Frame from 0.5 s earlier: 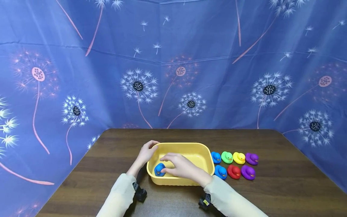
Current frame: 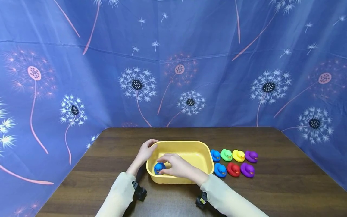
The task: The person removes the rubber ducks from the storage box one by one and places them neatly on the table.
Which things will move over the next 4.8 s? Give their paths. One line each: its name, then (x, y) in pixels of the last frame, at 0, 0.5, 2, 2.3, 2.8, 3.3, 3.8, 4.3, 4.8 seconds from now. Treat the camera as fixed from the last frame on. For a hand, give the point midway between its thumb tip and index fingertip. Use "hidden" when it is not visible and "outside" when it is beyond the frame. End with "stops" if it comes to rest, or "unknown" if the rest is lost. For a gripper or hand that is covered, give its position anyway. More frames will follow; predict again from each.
blue rubber duck: (159, 169) (160, 169) (162, 169) (163, 167) (169, 165) (173, 163) (179, 160) (185, 157) (192, 154)
right hand: (160, 169) (161, 172) (163, 171) (164, 168) (170, 166) (174, 164) (182, 162) (189, 159) (195, 155)

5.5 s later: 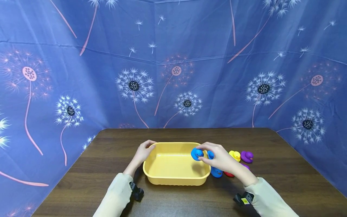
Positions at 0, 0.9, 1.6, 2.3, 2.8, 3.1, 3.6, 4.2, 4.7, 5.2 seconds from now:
blue rubber duck: (197, 154) (209, 156) (218, 156) (229, 159) (238, 160) (244, 161) (252, 162) (256, 169) stops
right hand: (201, 155) (214, 156) (224, 157) (235, 160) (245, 162) (250, 162) (259, 163) (263, 169) (262, 172) (263, 172)

